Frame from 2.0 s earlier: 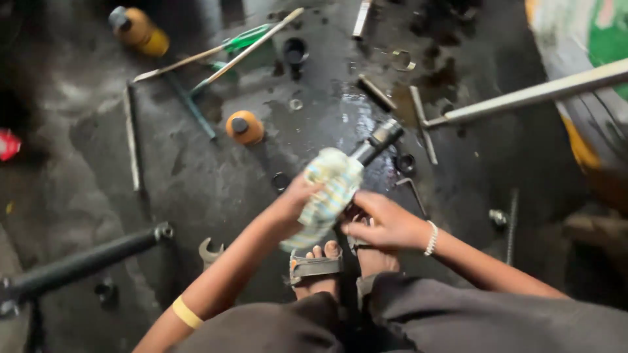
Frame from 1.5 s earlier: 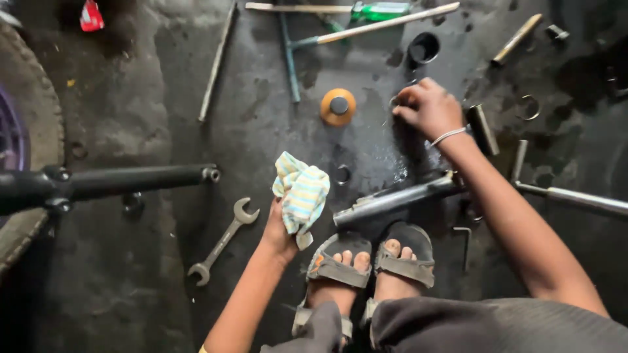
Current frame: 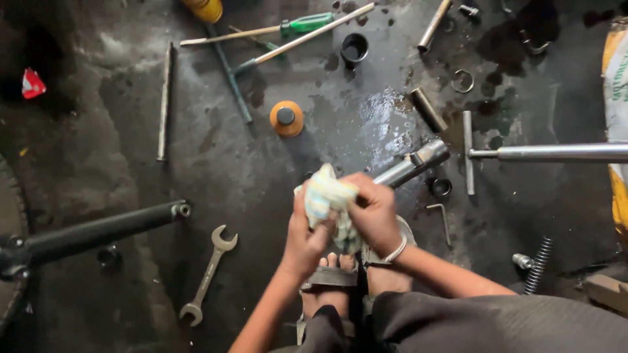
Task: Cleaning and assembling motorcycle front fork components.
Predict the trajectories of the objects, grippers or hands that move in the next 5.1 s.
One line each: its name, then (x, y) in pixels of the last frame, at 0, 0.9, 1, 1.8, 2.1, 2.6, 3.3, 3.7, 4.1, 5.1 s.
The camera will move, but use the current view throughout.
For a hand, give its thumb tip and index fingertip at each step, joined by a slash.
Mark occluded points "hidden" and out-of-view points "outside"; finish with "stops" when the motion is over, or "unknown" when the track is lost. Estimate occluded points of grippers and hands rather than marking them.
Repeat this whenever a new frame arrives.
striped cleaning cloth: (330, 201) (323, 200) (316, 205) (469, 266) (440, 217) (395, 156) (342, 183) (351, 170) (355, 171) (388, 178)
small metal washer: hidden hidden (341, 205) (526, 268) (505, 260) hidden hidden hidden hidden hidden
small metal washer: hidden hidden hidden hidden hidden hidden (440, 41) (396, 99) (363, 180) hidden
left hand: (321, 210)/(309, 183) (331, 201)/(314, 181) (317, 194)/(312, 177) (471, 280)/(473, 250) (449, 238)/(445, 207) (385, 166)/(390, 139) (341, 178)/(334, 168) (352, 168)/(342, 152) (357, 173)/(342, 150) (385, 195)/(377, 160)
right hand: (343, 193)/(340, 185) (346, 200)/(338, 199) (352, 206)/(343, 206) (502, 266)/(497, 265) (490, 259)/(486, 260) (441, 167)/(429, 181) (439, 38)/(449, 28) (405, 89)/(407, 89) (362, 182)/(355, 183) (394, 174)/(380, 178)

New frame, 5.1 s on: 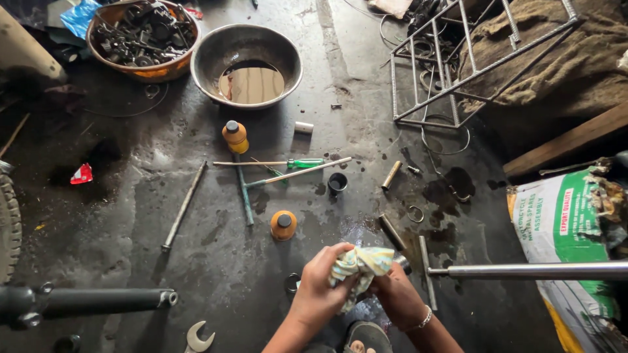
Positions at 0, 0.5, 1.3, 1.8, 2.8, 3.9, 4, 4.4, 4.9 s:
striped cleaning cloth: (361, 267) (342, 265) (341, 251) (349, 258) (385, 284) (311, 274) (306, 272) (352, 277) (364, 225)
small metal washer: hidden hidden (352, 266) (342, 283) (466, 337) outside stops
hollow metal spacer tube: (391, 175) (391, 175) (391, 175) (391, 175) (391, 175) (392, 173) (391, 173) (401, 194) (359, 241)
left hand: (358, 277)/(353, 248) (339, 261)/(338, 253) (337, 255)/(331, 240) (341, 273)/(334, 247) (386, 270)/(384, 262) (320, 281)/(303, 250) (310, 283)/(297, 249) (320, 249)/(351, 245) (368, 225)/(372, 228)
right hand: (365, 267)/(355, 271) (357, 271)/(349, 272) (353, 268)/(345, 265) (350, 285)/(345, 285) (466, 349)/(459, 347) (385, 179)/(396, 189) (382, 181)/(394, 190) (408, 200)/(405, 211) (368, 273)/(386, 253)

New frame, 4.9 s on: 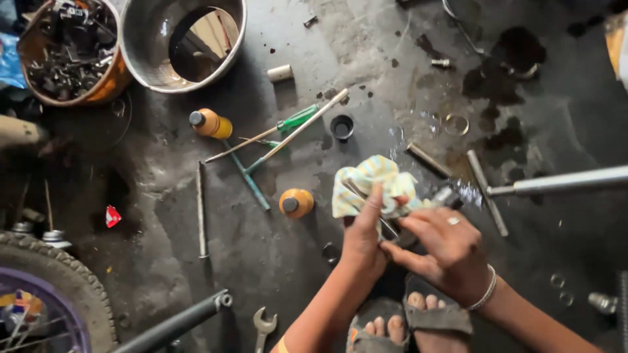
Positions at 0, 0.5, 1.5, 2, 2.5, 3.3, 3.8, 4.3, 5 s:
striped cleaning cloth: (373, 188) (347, 224) (344, 246) (383, 345) (357, 244) (354, 238) (383, 303) (394, 260) (349, 270)
hollow metal spacer tube: (373, 208) (342, 235) hidden hidden (346, 239) (348, 258) (373, 284) (308, 268) (329, 288)
left hand: (376, 190)/(387, 185) (327, 225)/(354, 202) (355, 222)/(340, 233) (382, 333)/(354, 322) (326, 232)/(333, 230) (342, 238)/(342, 243) (339, 253)/(343, 270) (272, 245)/(285, 261) (301, 249)/(308, 260)
right hand: (390, 250)/(404, 224) (383, 264)/(376, 247) (361, 284)/(365, 253) (371, 300)/(354, 261) (368, 258)/(358, 230) (368, 273)/(358, 249) (384, 264)/(367, 246) (369, 305)/(361, 274) (367, 304)/(364, 268)

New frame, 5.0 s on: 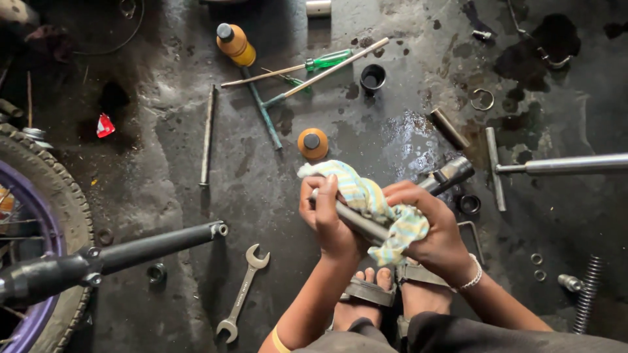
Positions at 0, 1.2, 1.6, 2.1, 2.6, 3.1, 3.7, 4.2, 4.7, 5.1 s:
striped cleaning cloth: (373, 206) (389, 247) (386, 171) (394, 233) (409, 208) (398, 226) (397, 237) (397, 226) (380, 228) (378, 284)
hollow metal spacer tube: (351, 218) (352, 214) (361, 218) (361, 208) (354, 195) (347, 210) (376, 186) (352, 176) (372, 200) (373, 219)
left hand: (328, 178)/(331, 191) (345, 196)/(338, 210) (329, 174)/(331, 196) (383, 178)/(364, 202) (388, 220)/(383, 212) (382, 211)/(379, 208) (369, 170)/(366, 169) (364, 148)/(345, 167) (373, 177)/(370, 171) (371, 171)/(351, 199)
right hand: (384, 239)/(389, 205) (383, 232)/(382, 225) (383, 222)/(389, 206) (405, 210)/(391, 213) (396, 225)/(392, 181) (392, 221)/(397, 200) (401, 194)/(388, 195) (403, 234)/(404, 189) (381, 239)/(376, 201) (379, 265)/(361, 237)

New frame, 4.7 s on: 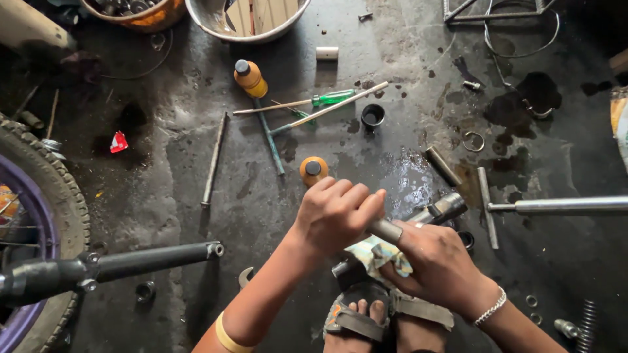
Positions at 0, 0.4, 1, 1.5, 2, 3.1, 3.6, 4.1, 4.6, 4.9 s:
striped cleaning cloth: (381, 255) (377, 312) (398, 253) (385, 217) (374, 227) (393, 283) (420, 265) (358, 238) (426, 293) (411, 253)
hollow metal spacer tube: (375, 226) (375, 245) (348, 258) (359, 263) (384, 259) (366, 284) (375, 254) (358, 278) (344, 234) (427, 280)
left hand: (377, 204)/(374, 198) (375, 199)/(355, 224) (375, 255)/(361, 240) (391, 254)/(387, 238) (402, 262)/(384, 257) (361, 289)/(371, 263) (382, 263)/(387, 237) (342, 286)/(339, 274) (375, 248)/(366, 241) (434, 307)/(438, 306)
right hand: (382, 266)/(378, 229) (379, 293)/(362, 264) (398, 264)/(390, 205) (396, 280)/(389, 252) (392, 298)/(395, 290) (391, 286)/(391, 270) (427, 305)/(416, 285) (388, 306)/(357, 279) (439, 300)/(428, 286) (452, 295)/(465, 293)

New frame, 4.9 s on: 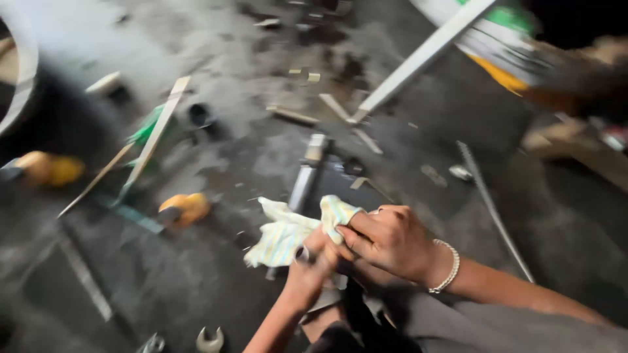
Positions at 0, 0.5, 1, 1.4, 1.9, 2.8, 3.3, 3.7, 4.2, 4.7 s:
striped cleaning cloth: (294, 230) (367, 221) (342, 219) (336, 225) (325, 218) (321, 218) (325, 222) (280, 258) (288, 265) (299, 258)
hollow metal spacer tube: (306, 255) (441, 242) (429, 228) (470, 167) (454, 163) (444, 175) (414, 188) stops
left hand: (341, 259)/(347, 252) (407, 228)/(427, 222) (417, 244)/(420, 227) (402, 253)/(390, 244) (383, 263)/(374, 223) (354, 254)/(355, 230) (308, 217)/(307, 197) (245, 250)/(275, 219) (250, 256)/(277, 236) (260, 244)/(286, 230)
right hand: (344, 241)/(353, 230) (422, 257)/(420, 236) (433, 245)/(435, 222) (464, 175)/(474, 161) (462, 171)/(470, 160) (447, 193)/(460, 188) (352, 259)/(330, 235) (304, 70)/(299, 63) (305, 75)/(307, 64) (310, 83)/(309, 71)

